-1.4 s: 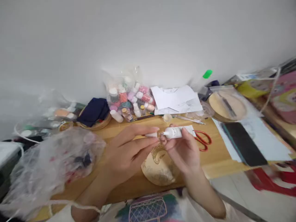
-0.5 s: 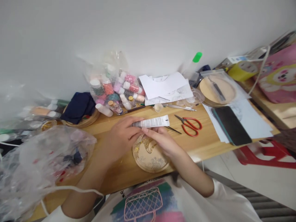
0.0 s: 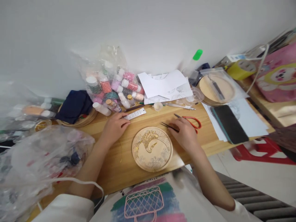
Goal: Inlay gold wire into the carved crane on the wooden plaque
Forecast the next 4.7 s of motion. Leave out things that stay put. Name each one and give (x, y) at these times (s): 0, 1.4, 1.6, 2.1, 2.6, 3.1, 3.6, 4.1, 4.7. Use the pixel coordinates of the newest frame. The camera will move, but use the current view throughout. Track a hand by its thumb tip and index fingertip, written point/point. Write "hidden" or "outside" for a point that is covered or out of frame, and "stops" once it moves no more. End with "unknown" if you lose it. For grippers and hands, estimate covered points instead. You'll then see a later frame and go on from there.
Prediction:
black tweezers: (170, 127) (158, 125) (150, 131) (160, 131) (176, 131) (150, 135) (166, 128) (168, 128) (145, 136)
left hand: (129, 121)/(130, 125) (125, 121)/(133, 123) (120, 120)/(135, 124) (114, 118)/(134, 123) (117, 117)/(136, 120) (112, 118)/(137, 123) (114, 119)/(136, 120) stops
right hand: (170, 127)/(168, 125) (150, 122)/(146, 120) (140, 131)/(136, 125) (146, 128)/(142, 122) (160, 126)/(160, 120) (141, 133)/(136, 129) (154, 124)/(152, 120) (156, 124)/(156, 118) (141, 134)/(136, 129)

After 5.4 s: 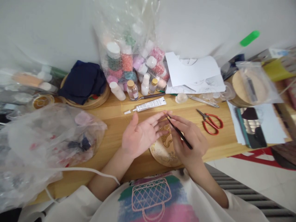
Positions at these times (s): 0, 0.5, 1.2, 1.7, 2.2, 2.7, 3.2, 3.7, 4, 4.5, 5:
black tweezers: (179, 132) (182, 132) (182, 131) (182, 131) (183, 131) (188, 131) (185, 133) (181, 132) (180, 132) (180, 132) (208, 122)
short gold wire piece: (165, 114) (167, 114) (167, 115) (167, 114) (168, 115) (172, 118) (170, 122) (168, 124) (168, 123) (168, 123) (187, 114)
left hand: (138, 108)/(169, 113) (139, 108)/(170, 114) (141, 109)/(170, 115) (139, 109)/(170, 115) (141, 110)/(171, 116) (144, 109)/(170, 115) (147, 108)/(167, 115) (159, 123)/(162, 122) (160, 124)/(163, 123) (160, 125)/(164, 123) (157, 125)/(165, 123)
right hand: (171, 128)/(168, 122) (173, 128)/(170, 122) (174, 128)/(171, 123) (173, 127)/(171, 123) (174, 127)/(171, 123) (177, 128)/(178, 124) (177, 129)/(176, 126) (174, 130)/(172, 127) (173, 129)/(171, 127) (173, 129)/(171, 127) (196, 118)/(195, 116)

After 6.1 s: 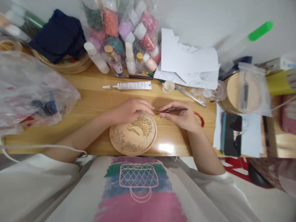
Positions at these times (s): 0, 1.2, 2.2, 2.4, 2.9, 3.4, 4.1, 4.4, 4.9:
black tweezers: (173, 111) (166, 119) (168, 121) (168, 122) (168, 122) (175, 114) (176, 112) stops
short gold wire piece: (157, 113) (152, 122) (153, 124) (152, 124) (153, 124) hidden hidden hidden hidden
left hand: (143, 108)/(154, 114) (116, 150)/(113, 130) (115, 136)/(116, 118) (115, 136)/(115, 118) (115, 137)/(115, 119) (142, 143)/(144, 128) (151, 143)/(151, 125) stops
right hand: (159, 115)/(161, 111) (157, 125)/(156, 123) (158, 127)/(157, 126) (159, 127)/(157, 126) (159, 127)/(157, 126) (161, 118)/(162, 115) (162, 117)/(163, 114) stops

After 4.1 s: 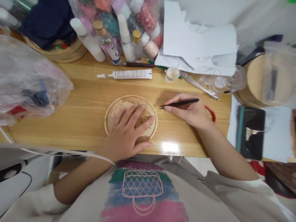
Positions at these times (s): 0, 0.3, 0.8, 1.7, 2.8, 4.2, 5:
round wooden crane plaque: (131, 120) (131, 120) (131, 120) (131, 120) (132, 121) (136, 113) (136, 113)
left hand: (151, 140)/(151, 120) (151, 140)/(152, 120) (150, 140)/(152, 119) (150, 139)/(151, 118) (142, 136)/(139, 107) (87, 81)/(92, 81) (135, 91)/(134, 93)
right hand: (163, 109)/(165, 106) (163, 109)/(165, 106) (163, 109)/(165, 106) (163, 109)/(166, 106) (164, 107)/(167, 104) (179, 105)/(173, 99) (172, 95)/(170, 79)

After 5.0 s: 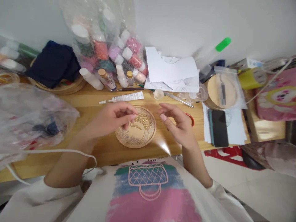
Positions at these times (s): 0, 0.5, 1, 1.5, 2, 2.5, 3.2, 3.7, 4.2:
black tweezers: (167, 119) (166, 120) (166, 120) (166, 120) (166, 120) (166, 120) (167, 120) (167, 112) (159, 127)
red-handled scissors: (189, 119) (189, 119) (181, 117) (182, 119) (183, 114) (178, 104) (186, 120) stops
long gold wire strand: (138, 115) (149, 114) (138, 118) (135, 121) (135, 118) (129, 77) (124, 89) (142, 97) (139, 114)
left hand: (136, 117)/(135, 117) (144, 116)/(146, 118) (137, 118)/(136, 121) (134, 120)/(134, 122) (133, 117)/(132, 121) (118, 73)/(115, 86) (124, 81)/(125, 99) (135, 89)/(135, 101) (135, 111)/(135, 115)
right hand: (161, 116)/(158, 105) (152, 116)/(153, 120) (182, 122)/(181, 120) (185, 126)/(186, 121) (171, 116)/(181, 114) (176, 109)/(181, 111) (165, 116)/(167, 117) (168, 111)/(165, 110) (156, 128)/(155, 124)

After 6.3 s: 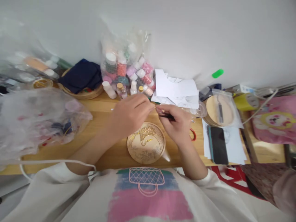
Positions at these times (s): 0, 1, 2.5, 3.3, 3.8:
black tweezers: (167, 116) (193, 100) (197, 108) (192, 105) (201, 105)
long gold wire strand: (155, 107) (166, 84) (173, 88) (171, 84) (172, 83)
left hand: (153, 108)/(153, 112) (162, 81)/(165, 85) (165, 81)/(170, 92) (162, 87)/(168, 87) (157, 85)/(164, 91)
right hand: (161, 112)/(154, 110) (173, 91)/(171, 88) (175, 100)/(165, 99) (176, 90)/(171, 87) (180, 90)/(178, 87)

